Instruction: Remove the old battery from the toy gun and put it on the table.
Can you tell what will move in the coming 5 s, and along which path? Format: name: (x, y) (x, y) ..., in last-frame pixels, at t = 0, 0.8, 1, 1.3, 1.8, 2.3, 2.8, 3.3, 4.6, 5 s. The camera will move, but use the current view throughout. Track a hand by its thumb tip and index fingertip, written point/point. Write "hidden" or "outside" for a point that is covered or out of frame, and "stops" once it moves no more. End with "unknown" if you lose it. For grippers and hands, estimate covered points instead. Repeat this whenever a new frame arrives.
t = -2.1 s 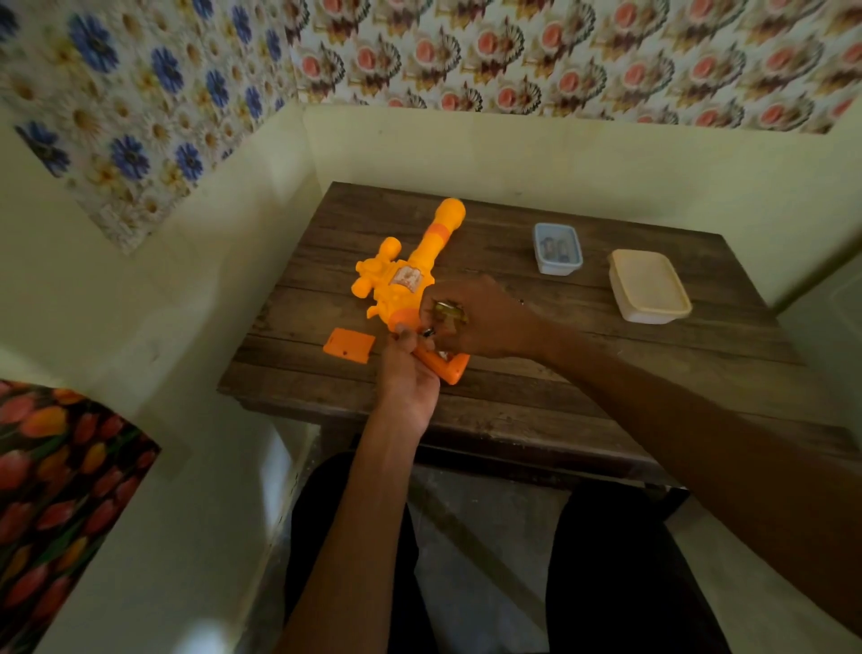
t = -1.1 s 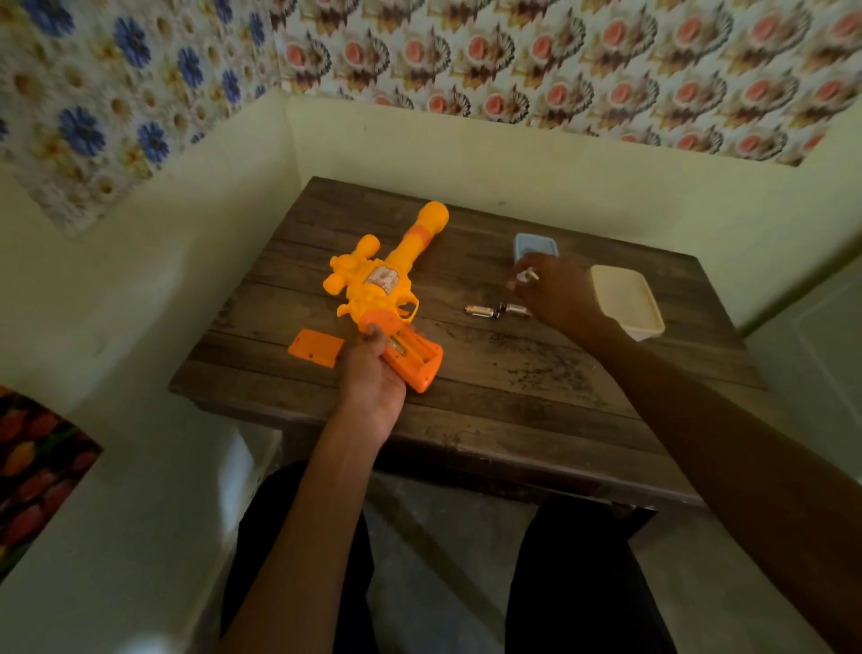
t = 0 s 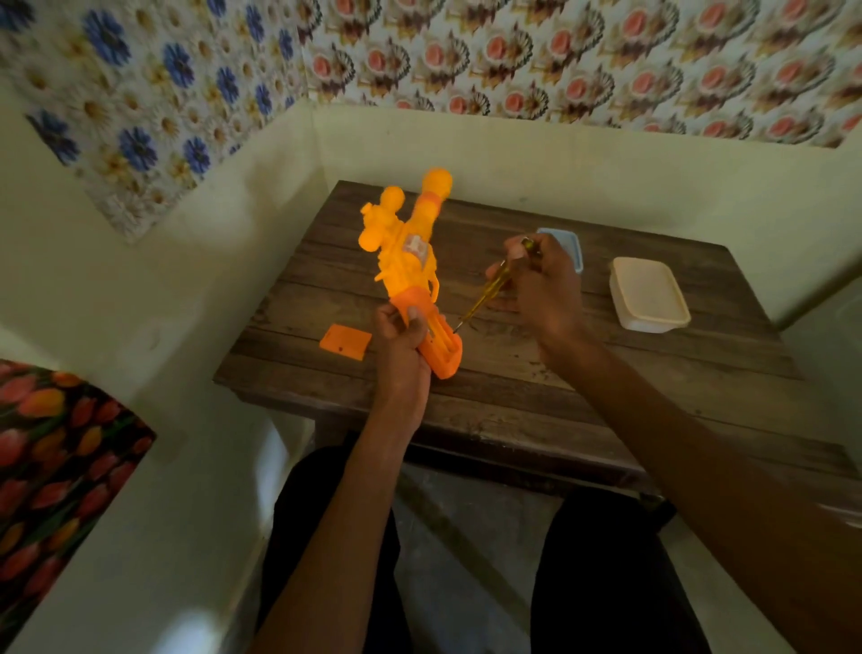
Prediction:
orange toy gun: (411, 263) (388, 259) (382, 262) (387, 260) (389, 262) (389, 265) (393, 260) (387, 260) (425, 218) (491, 227)
yellow screwdriver: (493, 287) hidden hidden hidden (451, 276) (441, 282) hidden hidden (460, 358) (461, 360)
left hand: (419, 310)/(416, 301) (396, 302)/(399, 295) (392, 304)/(394, 294) (400, 303)/(401, 294) (398, 305)/(400, 296) (396, 307)/(399, 295) (400, 302)/(403, 293) (392, 303)/(401, 295) (444, 286)/(422, 278) (474, 293)/(464, 262)
right hand: (514, 242)/(505, 246) (445, 331)/(410, 307) (447, 338)/(412, 319) (472, 314)/(432, 289) (464, 243)/(476, 233) (456, 249)/(463, 242) (452, 269)/(435, 276) (438, 326)/(417, 320) (455, 309)/(438, 312) (451, 297)/(442, 298)

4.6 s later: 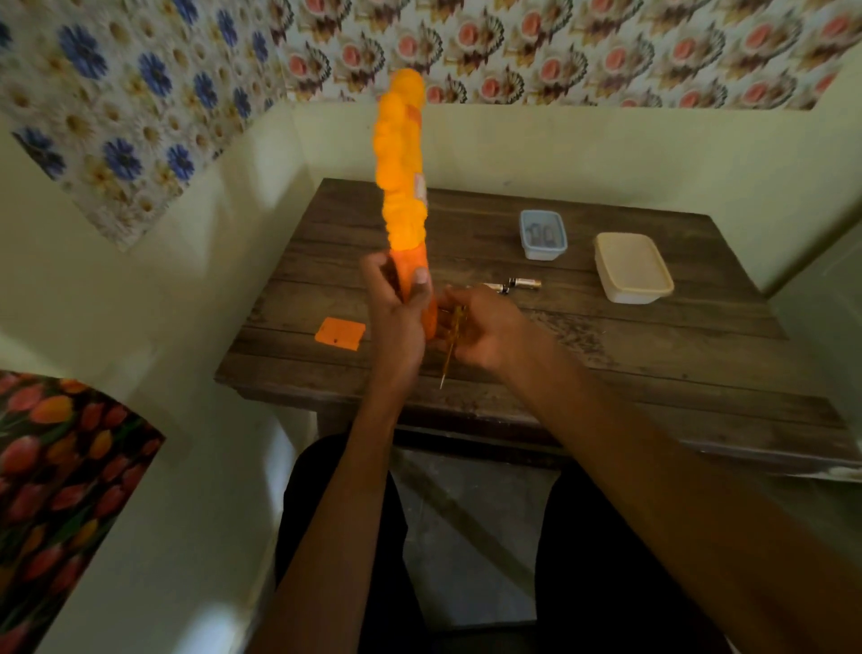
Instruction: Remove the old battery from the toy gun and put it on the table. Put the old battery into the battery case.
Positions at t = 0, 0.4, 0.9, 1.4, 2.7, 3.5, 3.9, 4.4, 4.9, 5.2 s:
orange toy gun: (405, 205) (468, 209) (444, 183) (384, 244) (376, 270) (375, 283) (368, 277) stops
yellow screwdriver: (451, 340) (452, 342) (452, 345) (521, 288) (457, 327) (458, 316) (557, 324) (676, 328) (680, 357) (680, 357)
AA battery: hidden hidden hidden (497, 302) (472, 287) stops
left hand: (429, 271)/(408, 265) (459, 276)/(447, 246) (448, 253)/(433, 234) (403, 287)/(394, 285) (396, 304)/(389, 301) (394, 317)/(391, 334) (452, 329)/(450, 324) (555, 387)/(532, 347) (566, 385)/(538, 341) (565, 348)/(550, 336)
right hand: (442, 293)/(426, 297) (438, 282)/(428, 283) (440, 312)/(426, 307) (489, 301)/(495, 296) (424, 338)/(422, 306) (428, 334)/(440, 304) (556, 333)/(550, 336) (665, 333)/(666, 349) (700, 303)/(688, 309) (661, 271)/(666, 292)

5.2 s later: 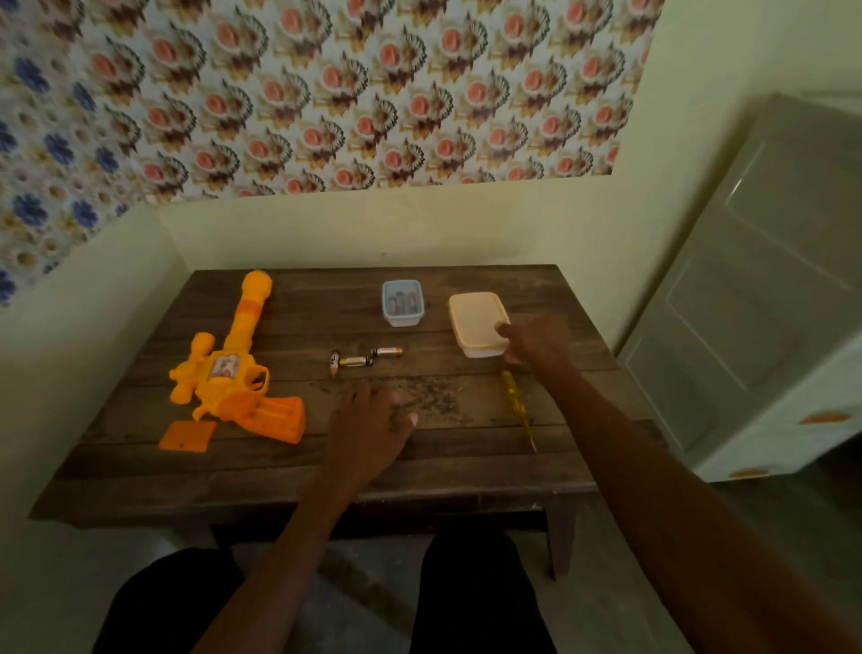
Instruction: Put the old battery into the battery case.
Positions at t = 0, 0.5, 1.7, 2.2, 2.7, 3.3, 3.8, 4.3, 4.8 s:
large white plastic container: (480, 332) (405, 361) (339, 443) (341, 407) (272, 395) (257, 394) (248, 371) (244, 369) (250, 361)
beige translucent lid: (480, 321) (405, 357) (338, 440) (339, 404) (340, 332) (362, 435) (355, 438) stops
left hand: (414, 411)/(403, 400) (357, 335)/(338, 311) (310, 388)/(359, 402) (290, 366)/(347, 371) (219, 365)/(263, 356) (201, 363)/(249, 350) (184, 351)/(231, 332) (192, 355)/(213, 327) (185, 370)/(211, 348)
right hand: (497, 324)/(506, 342) (447, 350)/(443, 342) (324, 399)/(306, 364) (351, 376)/(366, 344) (382, 309)/(394, 304) (382, 469)/(374, 460) (315, 356)/(365, 329) (319, 354)/(350, 333) (323, 351)/(332, 336)

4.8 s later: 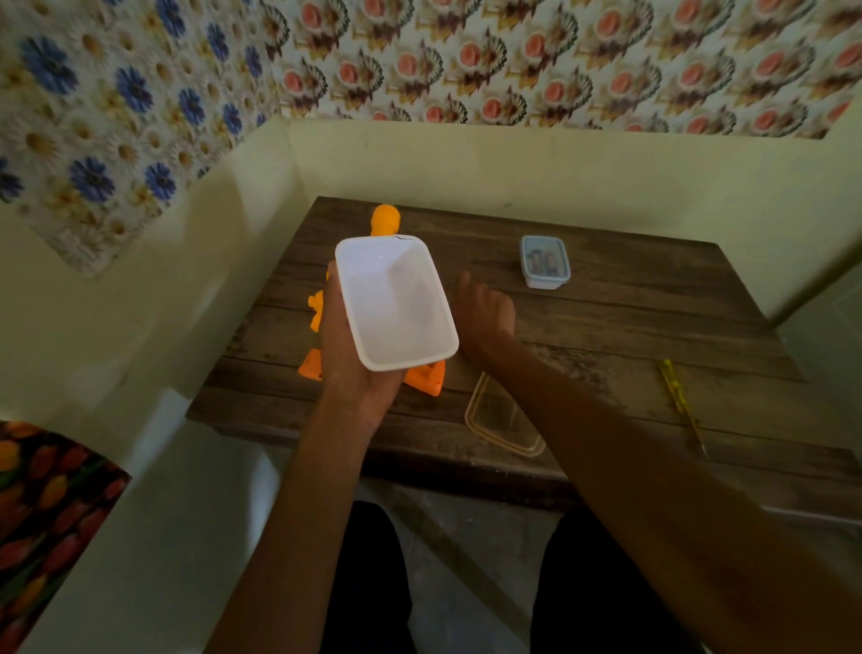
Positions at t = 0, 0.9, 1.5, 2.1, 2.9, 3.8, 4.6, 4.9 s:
large white plastic container: (395, 302) (438, 320) (440, 322) (430, 364) (468, 355) (540, 365) (654, 331) (689, 308)
beige translucent lid: (508, 414) (508, 414) (508, 414) (515, 395) (485, 339) (549, 365) (667, 327) (700, 301)
left hand: (343, 302)/(365, 283) (413, 276)/(455, 266) (398, 304)/(437, 285) (392, 337)/(429, 319) (440, 312)/(500, 316) (490, 283)/(517, 323) (637, 238)/(607, 300) (653, 252)/(643, 263)
right hand: (455, 304)/(464, 288) (417, 256)/(430, 258) (516, 339)/(516, 323) (515, 425)/(546, 338) (513, 398)/(488, 338) (634, 278)/(579, 323) (771, 283)/(708, 306) (751, 315)/(717, 332)

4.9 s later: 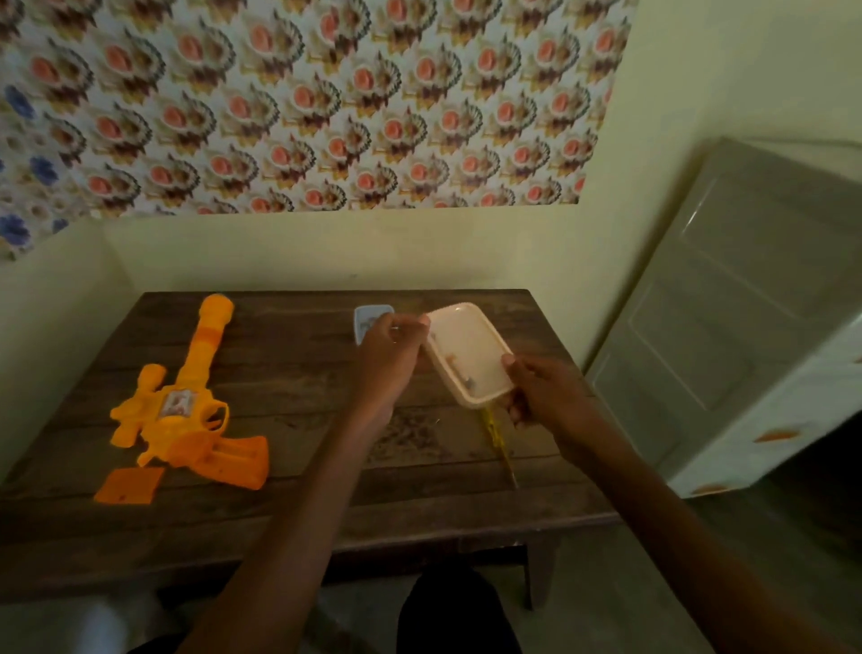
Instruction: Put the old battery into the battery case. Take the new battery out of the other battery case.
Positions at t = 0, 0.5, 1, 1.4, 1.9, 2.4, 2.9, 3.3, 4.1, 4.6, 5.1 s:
large white plastic container: (470, 357) (485, 352) stops
beige translucent lid: (470, 352) (486, 342) stops
small white plastic container: (370, 326) (370, 326) (370, 326) (376, 332) (367, 360) (345, 439) (339, 444) (318, 431) (315, 419) (268, 430) (289, 412)
blue translucent lid: (372, 321) (372, 321) (372, 321) (376, 324) (368, 356) (347, 432) (343, 437) (320, 423) (321, 415) (385, 397) (377, 394)
bunch of new AA batteries: (374, 330) (374, 330) (374, 330) (376, 329) (363, 358) (343, 444) (337, 447) (320, 441) (321, 432) (276, 443) (296, 426)
left hand: (428, 317)/(427, 326) (416, 365)/(426, 366) (398, 369)/(412, 370) (349, 360)/(362, 360) (335, 347)/(303, 335) (339, 403)/(338, 405) (311, 395)/(349, 406) (300, 382)/(358, 394) (303, 382)/(339, 399) (255, 408)/(277, 406) (247, 389)/(287, 385)
right hand: (509, 357)/(493, 374) (511, 359)/(500, 363) (459, 350)/(453, 362) (397, 329)/(392, 343) (403, 351)/(394, 358) (359, 422)/(364, 401) (346, 412)/(334, 386) (324, 400)/(338, 379) (333, 389)/(342, 370) (401, 408)/(397, 402) (338, 386)/(328, 396)

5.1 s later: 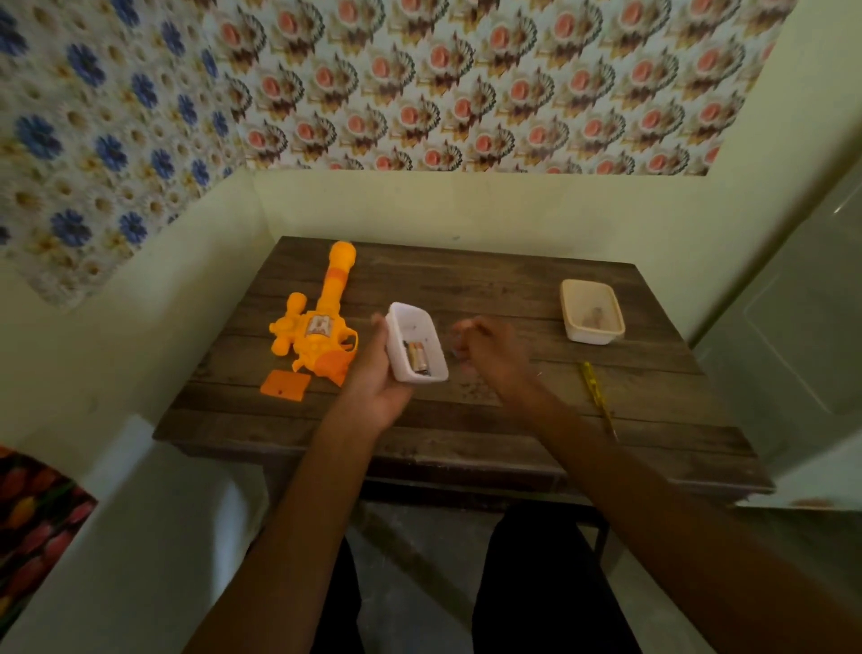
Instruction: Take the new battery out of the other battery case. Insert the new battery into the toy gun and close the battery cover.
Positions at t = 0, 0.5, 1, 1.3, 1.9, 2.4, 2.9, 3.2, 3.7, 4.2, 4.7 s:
orange toy gun: (321, 332) (321, 332) (321, 332) (321, 332) (321, 332) (322, 330) (313, 316) (319, 318) (332, 322) stops
small white plastic container: (416, 342) (454, 318) (424, 329) (439, 321) (447, 300) (441, 301) stops
bunch of new AA batteries: (418, 357) (458, 364) (492, 357) (496, 334) (433, 365) (386, 388) (379, 358) (390, 359) (420, 359) (408, 349) (375, 346)
left hand: (385, 317)/(414, 320) (450, 274)/(444, 283) (402, 292)/(431, 309) (413, 288)/(442, 305) (392, 319)/(394, 311) (316, 347)/(320, 345) (320, 360)/(327, 374) (311, 337)/(344, 332) (331, 345)/(350, 336) (324, 342)/(345, 337) (324, 339)/(362, 336)
right hand: (461, 324)/(449, 333) (463, 324)/(434, 332) (466, 337)/(465, 349) (464, 330)/(467, 347) (466, 303)/(478, 310) (355, 403)/(370, 369) (353, 371)/(368, 366) (354, 370)/(366, 360) (415, 355)/(399, 347) (407, 340)/(403, 337) (363, 347)/(370, 335)

